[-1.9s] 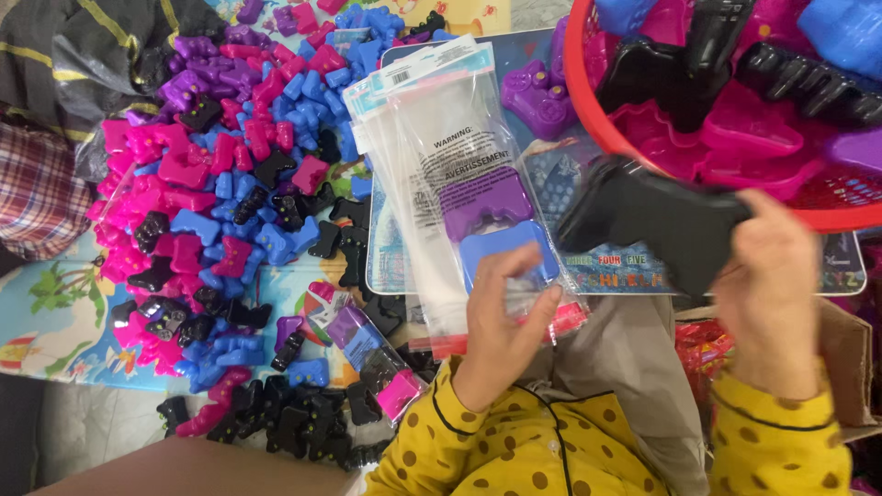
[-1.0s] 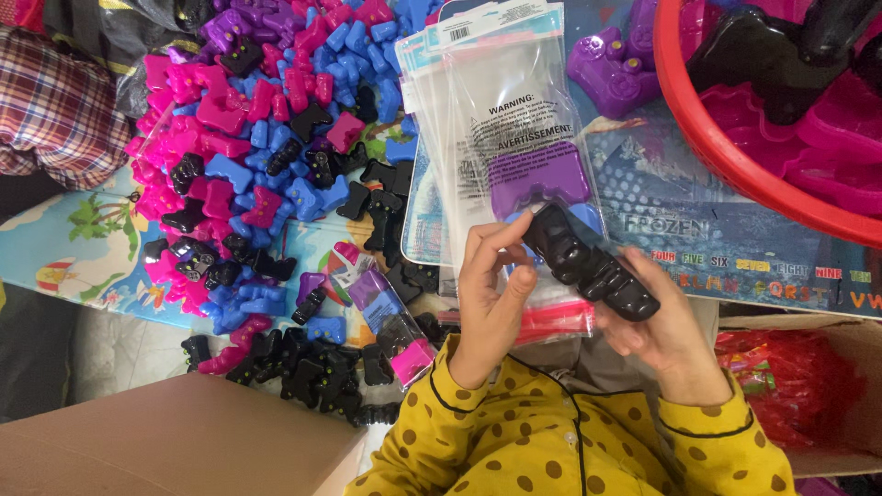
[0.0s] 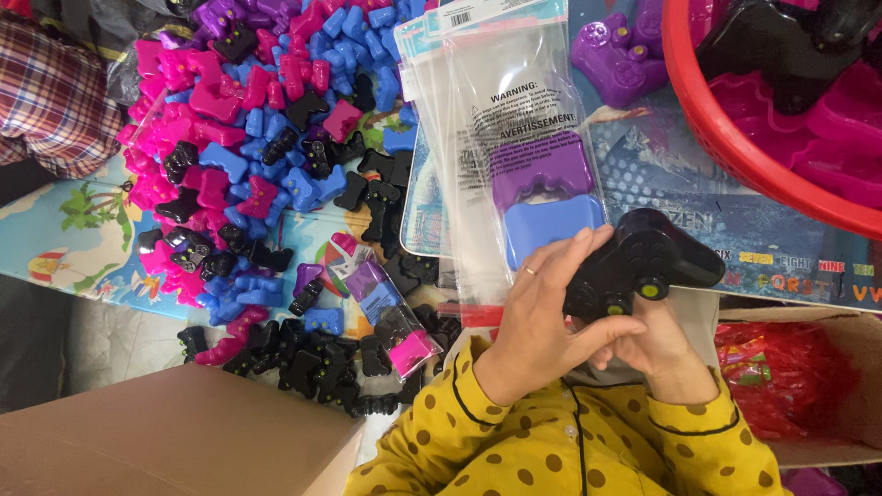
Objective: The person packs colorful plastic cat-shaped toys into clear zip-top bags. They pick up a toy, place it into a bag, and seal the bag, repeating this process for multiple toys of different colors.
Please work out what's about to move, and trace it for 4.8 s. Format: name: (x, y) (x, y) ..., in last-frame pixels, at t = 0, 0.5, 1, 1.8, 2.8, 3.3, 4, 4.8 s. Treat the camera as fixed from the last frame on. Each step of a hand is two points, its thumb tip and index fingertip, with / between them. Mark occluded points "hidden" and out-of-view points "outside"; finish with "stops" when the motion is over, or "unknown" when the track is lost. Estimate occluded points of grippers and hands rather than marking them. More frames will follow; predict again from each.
black toy game controller: (642, 262) (649, 264) (639, 353) (582, 295) (565, 242) stops
blue toy game controller: (551, 227) (551, 227) (551, 227) (555, 227) (549, 176) (536, 155) stops
purple toy game controller: (540, 168) (540, 168) (540, 168) (541, 167) (537, 119) (526, 116) stops
red plastic basket: (816, 83) (816, 83) (816, 83) (816, 83) (816, 83) (816, 83) outside outside
black toy game controller: (848, 19) (848, 19) (848, 19) (848, 19) (848, 19) (848, 19) (848, 19) (838, 96)
left hand: (639, 331)/(580, 239) (640, 333)/(603, 240) (580, 341)/(579, 272) (559, 331)/(529, 266) (536, 287)/(511, 261) (542, 294)/(518, 262) (701, 52)/(731, 9) (808, 150)/outside
right hand: (652, 270)/(581, 268) (651, 273)/(590, 272) (672, 318)/(650, 284) (602, 320)/(637, 268) (598, 285)/(636, 251) (606, 284)/(638, 257) (716, 151)/(737, 111) outside

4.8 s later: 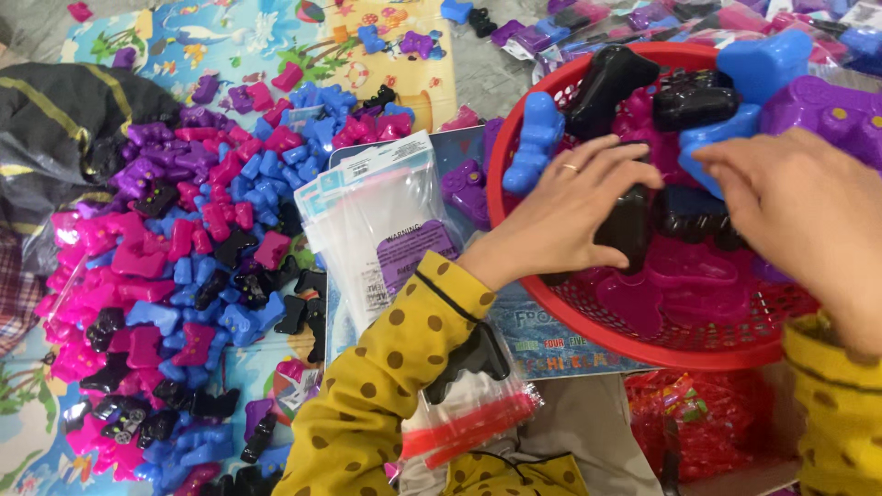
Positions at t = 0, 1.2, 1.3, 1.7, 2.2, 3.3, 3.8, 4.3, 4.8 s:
blue toy game controller: (719, 145) (779, 123) (779, 123) (779, 123) (779, 123) (775, 133) (516, 200) stops
black toy game controller: (627, 218) (582, 136) (582, 136) (582, 136) (582, 136) (582, 136) hidden hidden hidden
left hand: (621, 260)/(658, 176) (630, 238)/(624, 212) (629, 241)/(628, 209) (622, 239)/(620, 210) (587, 222)/(609, 208) (636, 179)/(664, 131) (616, 214)/(632, 143) (471, 395)/(463, 373) (320, 410)/(310, 399)
right hand: (722, 170)/(710, 158) (630, 159)/(628, 151) (653, 163)/(638, 152) (674, 112)/(658, 91) (631, 111)/(627, 100) (756, 183)/(776, 117) (700, 204)/(710, 118) unknown

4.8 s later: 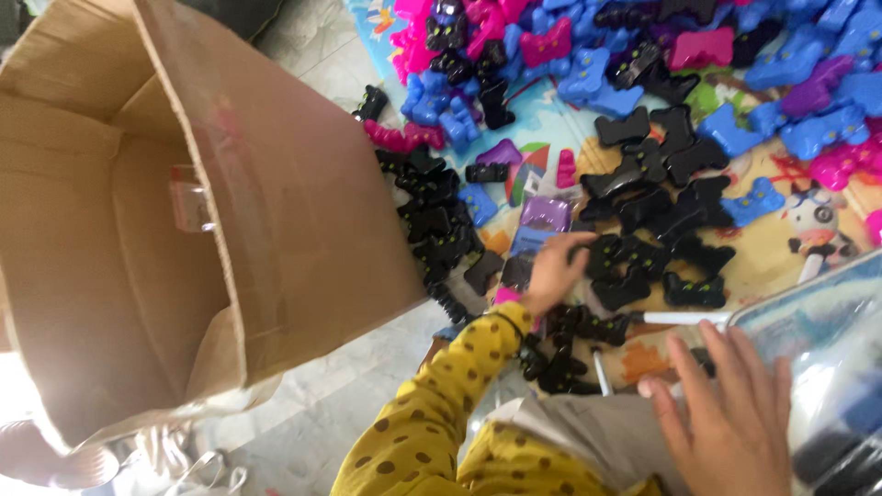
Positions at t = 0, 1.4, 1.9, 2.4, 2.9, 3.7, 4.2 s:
black toy game controller: (841, 455) (841, 455) (841, 455) (841, 455) (841, 455) (841, 455) outside
pink toy game controller: hidden (610, 224) (813, 428) outside outside outside outside
clear plastic bag with warning print: (848, 400) (848, 400) (848, 400) (848, 400) outside outside outside
left hand: (591, 247)/(598, 230) (604, 258)/(597, 218) (713, 406)/(773, 393) outside outside outside/(813, 475) outside/(804, 467)
right hand: (650, 391)/(673, 340) (607, 369)/(671, 325) outside outside outside outside outside

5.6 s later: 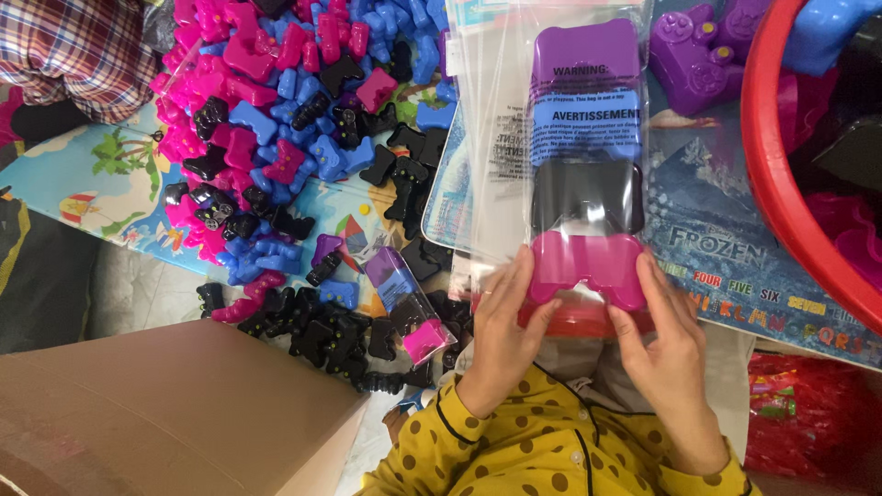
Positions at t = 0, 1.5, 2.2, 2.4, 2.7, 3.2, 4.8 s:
black toy game controller: (587, 193) (585, 166) stops
pink toy game controller: (587, 267) (583, 238) stops
clear plastic bag with warning print: (587, 145) (587, 151) (590, 162) (591, 166) (592, 167) (592, 169) (589, 174)
blue toy game controller: (586, 127) (585, 98) (585, 110) stops
purple toy game controller: (586, 58) (587, 32) hidden hidden hidden hidden hidden
left hand: (557, 301)/(523, 246) (543, 274)/(540, 256) (516, 320)/(507, 281) (512, 320)/(507, 288) (516, 315)/(512, 286) (515, 317)/(510, 281) (509, 318)/(503, 299)
right hand: (611, 310)/(646, 256) (614, 275)/(635, 246) (562, 331)/(564, 318) (535, 331)/(534, 314) (529, 328)/(528, 310) (538, 334)/(534, 325) outside/(837, 487)

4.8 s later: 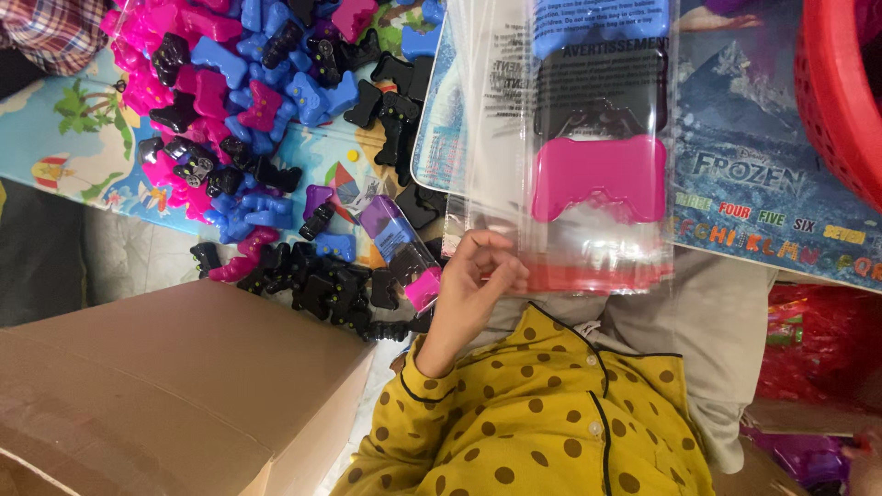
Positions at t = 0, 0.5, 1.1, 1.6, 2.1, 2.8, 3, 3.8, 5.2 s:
black toy game controller: (601, 91) (601, 91) (601, 91) (601, 96) (599, 101) (598, 105) (598, 104) (594, 119) (590, 125)
pink toy game controller: (599, 178) (599, 178) (599, 178) (599, 180) (596, 188) (597, 190) (596, 189) (593, 204) (586, 213)
clear plastic bag with warning print: (601, 96) (602, 96) (601, 97) (601, 101) (598, 107) (599, 112) (598, 111) (593, 120) (588, 125)
left hand: (512, 264)/(505, 244) (493, 254)/(493, 241) (511, 244)/(513, 234) (511, 248)/(525, 236) (501, 248)/(513, 233) (515, 243)/(530, 234) (514, 247)/(526, 237) (517, 256)/(514, 258) (514, 268)/(513, 257)
right hand: (835, 426)/(840, 410) (825, 395)/(831, 380) (742, 292)/(742, 282) (674, 250)/(668, 248) (687, 252)/(677, 252) (660, 254)/(666, 247) (661, 256)/(658, 253) (660, 262)/(672, 259) (661, 264)/(668, 264)

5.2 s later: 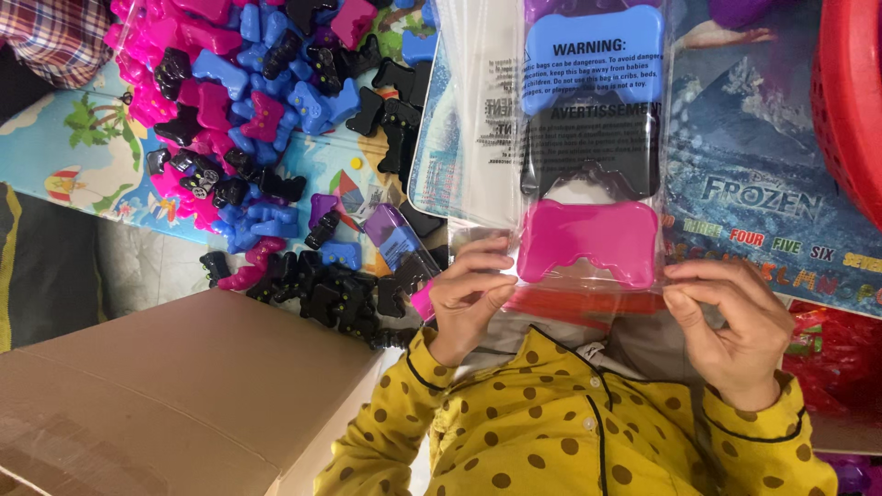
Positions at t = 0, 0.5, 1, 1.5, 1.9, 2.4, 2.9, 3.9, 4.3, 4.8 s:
black toy game controller: (591, 149) (590, 153) (590, 160) (596, 173) (598, 181) (594, 189) (634, 205) (662, 204) stops
pink toy game controller: (588, 240) (587, 242) (586, 248) (591, 258) (592, 269) (591, 279) (646, 293) (671, 288) stops
clear plastic bag with warning print: (591, 142) (590, 146) (589, 151) (595, 162) (599, 170) (595, 177) (633, 197) (658, 189) stops
blue toy game controller: (593, 58) (591, 61) (592, 67) (597, 79) (604, 89) (602, 99) (626, 121) (650, 118) stops
purple toy game controller: (586, 6) hidden hidden hidden hidden hidden (571, 78) hidden hidden hidden
left hand: (516, 290)/(514, 280) (507, 287)/(506, 281) (502, 287)/(505, 288) (505, 291)/(504, 302) (504, 296)/(497, 305) (527, 307)/(502, 261) (602, 320)/(553, 248) (581, 306)/(588, 305) (577, 303)/(588, 302) (572, 300)/(591, 302)
right hand: (668, 287)/(676, 287) (668, 286)/(673, 293) (668, 290)/(674, 298) (674, 303)/(685, 309) (672, 316)/(684, 322) (673, 330)/(684, 330) (671, 355)/(695, 326) (619, 333)/(603, 305) (614, 337)/(596, 304) (607, 340)/(586, 302)

